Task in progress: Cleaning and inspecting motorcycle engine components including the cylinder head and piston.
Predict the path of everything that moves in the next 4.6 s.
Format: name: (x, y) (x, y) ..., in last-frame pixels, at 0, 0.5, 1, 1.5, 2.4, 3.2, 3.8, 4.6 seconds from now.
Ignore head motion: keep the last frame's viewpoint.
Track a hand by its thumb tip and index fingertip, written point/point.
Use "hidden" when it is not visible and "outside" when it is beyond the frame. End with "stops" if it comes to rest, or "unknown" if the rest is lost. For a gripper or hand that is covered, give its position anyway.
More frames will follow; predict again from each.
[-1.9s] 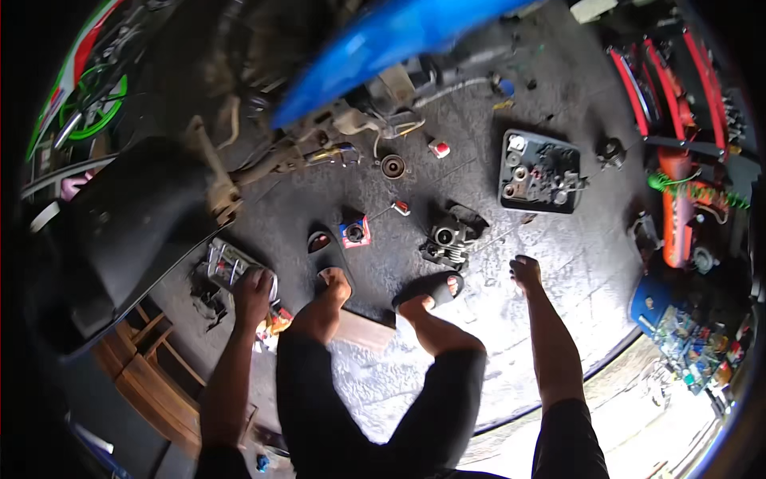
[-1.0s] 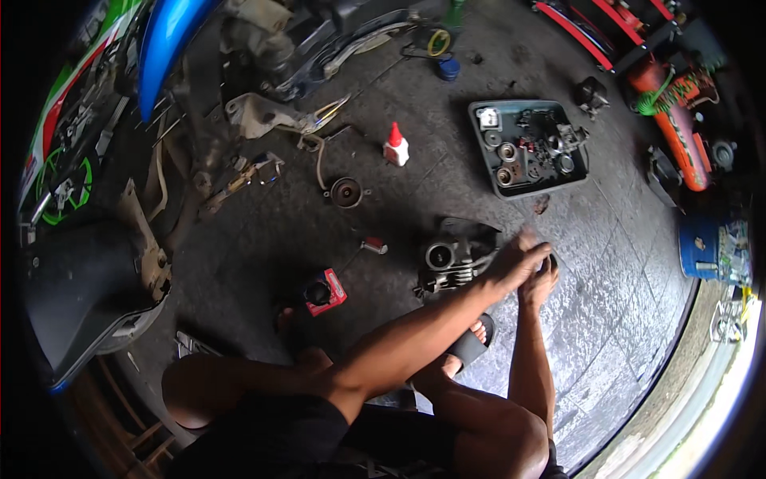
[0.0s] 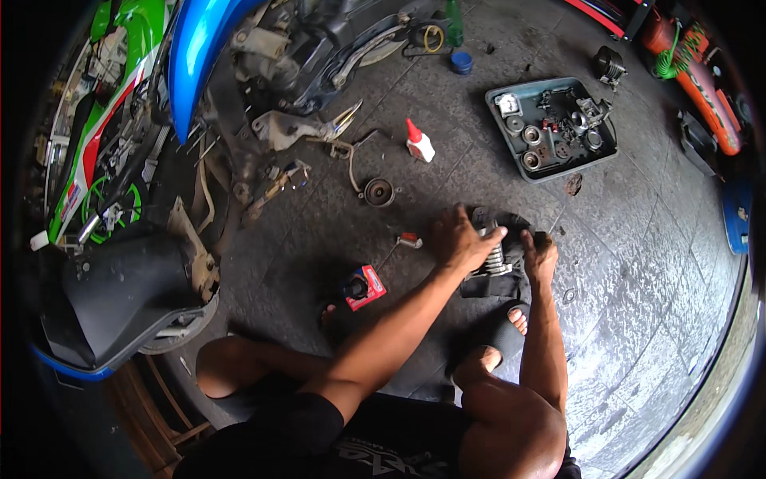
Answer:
left hand: (499, 229)/(457, 205) (454, 212)/(450, 221) (493, 276)/(485, 210) (481, 239)/(467, 198) (360, 290)/(349, 272) (487, 279)/(489, 214) (496, 264)/(485, 221) (443, 226)/(433, 223)
right hand: (527, 233)/(534, 237) (539, 252)/(545, 244) (538, 278)/(541, 277) (521, 282)/(530, 282) (547, 307)/(551, 302) (548, 318)/(540, 327) (546, 301)/(544, 301) (556, 302)/(553, 308)

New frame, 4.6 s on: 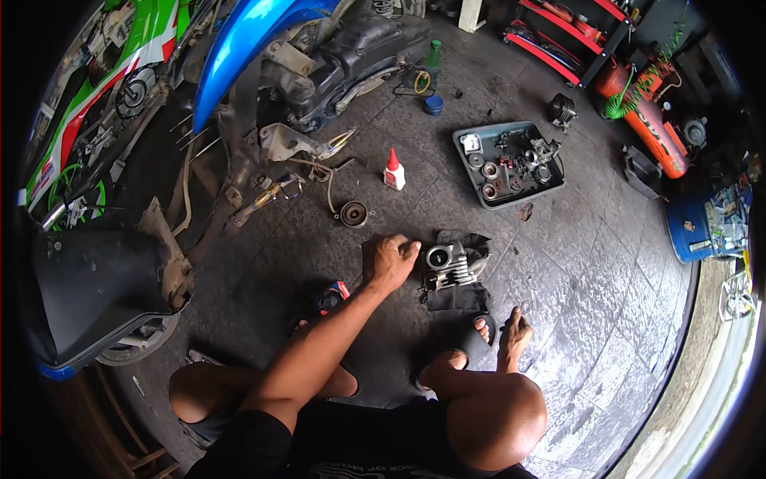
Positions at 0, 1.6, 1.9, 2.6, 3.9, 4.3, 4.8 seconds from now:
green plastic bottle: (431, 67) (431, 67) (438, 74) (473, 155) hidden hidden (663, 157)
left hand: (415, 243)/(405, 241) (229, 404)/(229, 399) (250, 385)/(249, 391) (367, 232)/(365, 224) (682, 306)/(656, 363) (737, 157)/(749, 188) (689, 143)/(684, 142)
right hand: (513, 311)/(511, 318) (446, 58)/(444, 39) (446, 57)/(450, 49) (497, 140)/(496, 121) unknown

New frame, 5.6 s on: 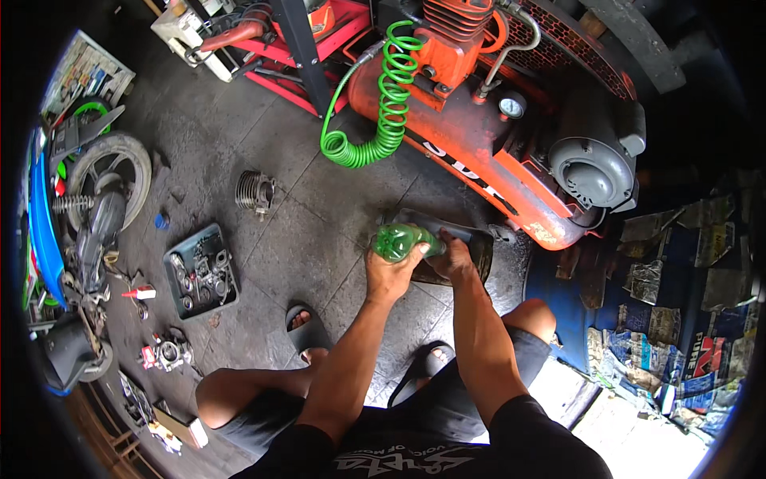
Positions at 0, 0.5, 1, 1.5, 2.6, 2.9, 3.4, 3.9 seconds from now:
green plastic bottle: (401, 242) (398, 244) (396, 241) (386, 247) (421, 247) (430, 219) (508, 269) (500, 274)
left hand: (425, 244)/(418, 234) (425, 249)/(414, 234) (417, 240)/(408, 229) (406, 249)/(398, 242) (451, 258)/(437, 241) (458, 233)/(434, 213) (424, 228)/(450, 222) (438, 227)/(444, 234)
right hand: (443, 225)/(437, 230) (431, 223)/(426, 240) (444, 226)/(424, 230) (481, 226)/(440, 216) (454, 229)/(443, 236) (450, 244)/(453, 227) (487, 281)/(505, 252) (481, 289)/(500, 257)

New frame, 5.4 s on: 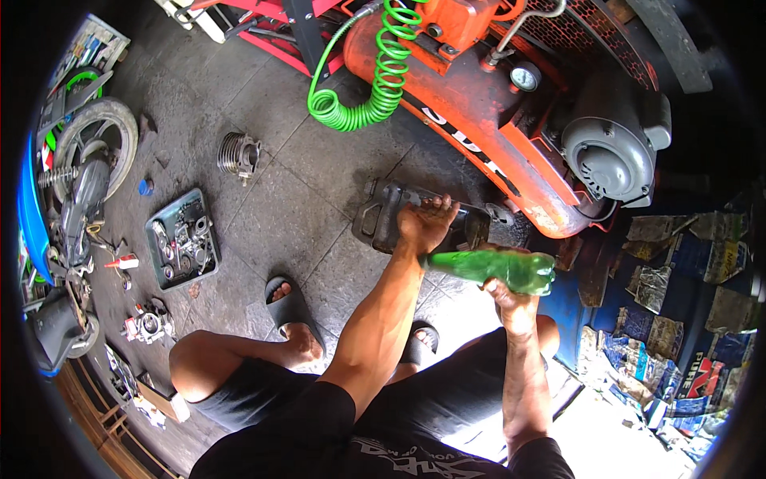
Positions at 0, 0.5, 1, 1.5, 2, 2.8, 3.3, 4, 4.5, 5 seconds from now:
green plastic bottle: (497, 268) (540, 239) hidden hidden hidden hidden hidden hidden hidden hidden
left hand: (411, 200)/(425, 201) (428, 202)/(441, 208) (453, 223)/(463, 234) (418, 190)/(433, 192) (420, 188)/(440, 198) unknown
right hand: (485, 283)/(500, 253) (501, 254)/(516, 238) (521, 264)/(512, 263) (493, 217)/(493, 216) (430, 221)/(437, 197) unknown

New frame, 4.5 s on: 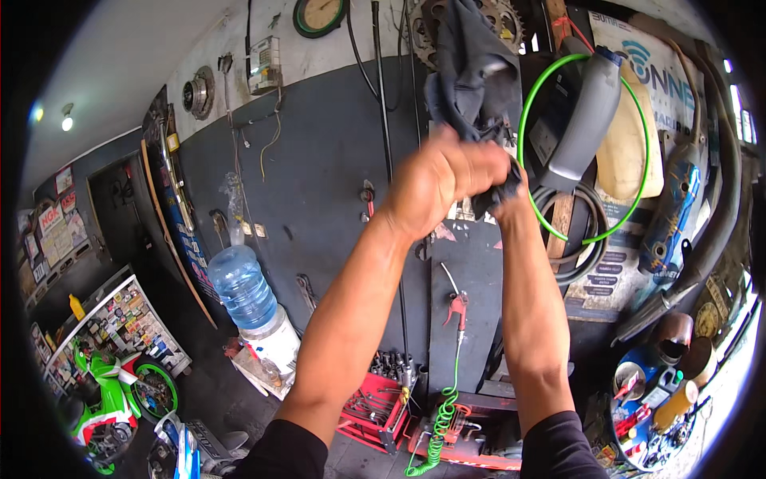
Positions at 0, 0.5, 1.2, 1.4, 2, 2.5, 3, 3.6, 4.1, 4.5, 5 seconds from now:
red air blow gun: (457, 310) (457, 310) (457, 310) (457, 310) (457, 310) (457, 310) (457, 310) (463, 310) (487, 325) (473, 387) (474, 432)
green coiled air hose: (439, 431) (439, 431) (439, 431) (439, 431) (439, 431) (439, 431) (439, 431) (439, 431) (450, 436) (452, 458) (475, 472)
grey cloth: (476, 102) (478, 99) (467, 112) (454, 112) (462, 106) (485, 116) (446, 161) (457, 201) hidden hidden hidden
left hand: (452, 129)/(492, 138) (418, 108)/(442, 89) (439, 191)/(425, 180) (455, 233)/(454, 236) (433, 159)/(454, 169) (469, 181)/(505, 196) (448, 171)/(463, 191) (436, 244)/(440, 258) outside outside (424, 452)/(414, 450)
right hand: (498, 147)/(480, 149) (465, 163)/(452, 178) (426, 194)/(428, 187) (422, 195)/(436, 209) (499, 180)/(445, 178) (514, 128)/(497, 120) (461, 202)/(428, 202) (462, 307)/(467, 302) (480, 328)/(481, 327) (455, 387)/(457, 379) (460, 430)/(465, 430)

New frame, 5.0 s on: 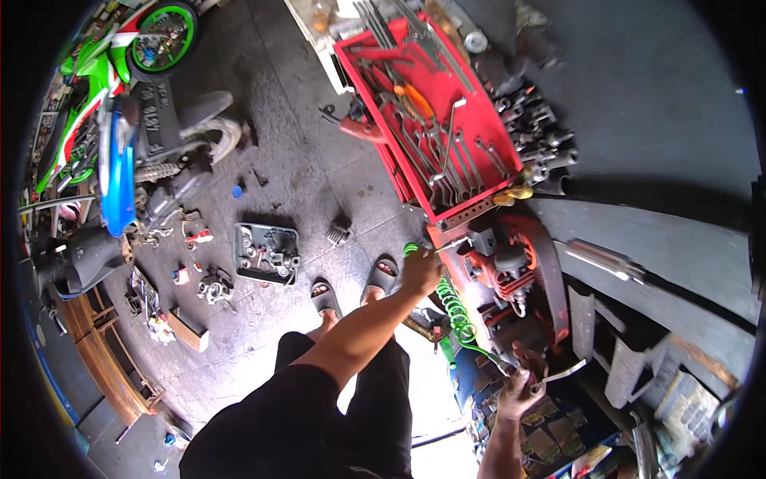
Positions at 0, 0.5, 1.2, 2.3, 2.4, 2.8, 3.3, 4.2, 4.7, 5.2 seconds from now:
finned engine cylinder block: (339, 231) (339, 231) (339, 231) (343, 228) (342, 226) (343, 223) (339, 221) (342, 240) (364, 285) (420, 404)
red air blow gun: (527, 377) (511, 366) hidden (371, 262) (368, 261) (372, 247) (375, 258) (375, 263) (411, 394) (374, 431)
green coiled air hose: (455, 311) (449, 310) (408, 268) (433, 282) (427, 279) (418, 261) (423, 268) (441, 285) (416, 317) (347, 341)
left hand: (442, 265)/(433, 251) (472, 233)/(470, 225) (352, 274)/(347, 275) (339, 229)/(333, 223) (339, 228)/(334, 221) (339, 225)/(334, 216) (333, 224)/(328, 218) (336, 246)/(340, 226) (349, 292)/(363, 273) (410, 401)/(433, 402)
right hand: (524, 368)/(523, 354) (499, 354)/(497, 344) (406, 298)/(416, 291) (365, 260)/(373, 268) (362, 262)/(372, 268) (365, 251)/(376, 254) (371, 260)/(379, 262) (368, 269)/(376, 274) (424, 416)/(421, 398) (378, 448)/(376, 439)

